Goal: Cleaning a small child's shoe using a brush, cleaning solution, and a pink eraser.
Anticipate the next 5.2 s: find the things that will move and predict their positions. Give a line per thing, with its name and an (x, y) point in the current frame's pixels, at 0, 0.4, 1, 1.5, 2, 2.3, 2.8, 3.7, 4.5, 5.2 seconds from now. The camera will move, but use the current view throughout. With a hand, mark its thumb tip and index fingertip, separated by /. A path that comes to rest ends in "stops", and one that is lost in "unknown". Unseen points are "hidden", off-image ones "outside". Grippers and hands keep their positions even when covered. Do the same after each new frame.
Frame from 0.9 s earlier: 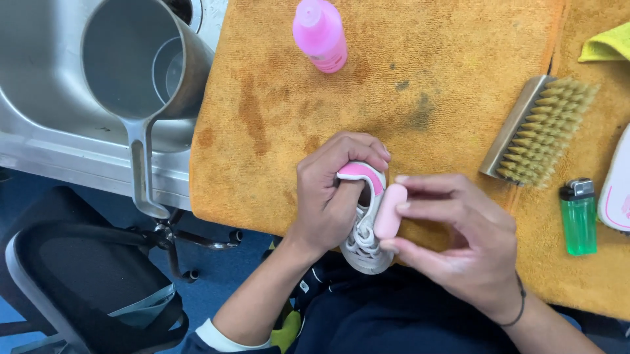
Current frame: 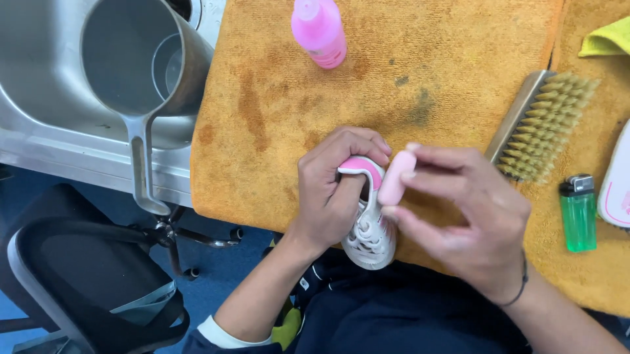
small white and pink child's shoe: (368, 213) (368, 215) (369, 217) (370, 213) (370, 217) (373, 219) (371, 219) (372, 219) (362, 254) (358, 238)
pink eraser: (396, 179) (391, 206) (394, 191) (400, 180) (394, 186) (413, 166) (395, 180) (397, 233) (455, 204) (455, 204)
wooden brush with yellow bristles: (540, 126) (540, 126) (540, 126) (540, 126) (540, 126) (540, 126) (540, 126) (540, 126) (540, 126) (535, 146)
left hand: (359, 172)/(382, 166) (358, 172)/(381, 168) (360, 172)/(384, 164) (358, 172)/(381, 166) (362, 172)/(385, 166) (360, 174)/(384, 167) (361, 173)/(384, 168) (364, 174)/(387, 168) (359, 206)/(376, 203) (361, 188)/(379, 188)
right hand: (385, 211)/(404, 183) (383, 226)/(402, 194) (381, 208)/(404, 186) (388, 203)/(403, 187) (382, 200)/(403, 180) (397, 188)/(415, 171) (392, 202)/(408, 183) (417, 268)/(396, 245) unknown

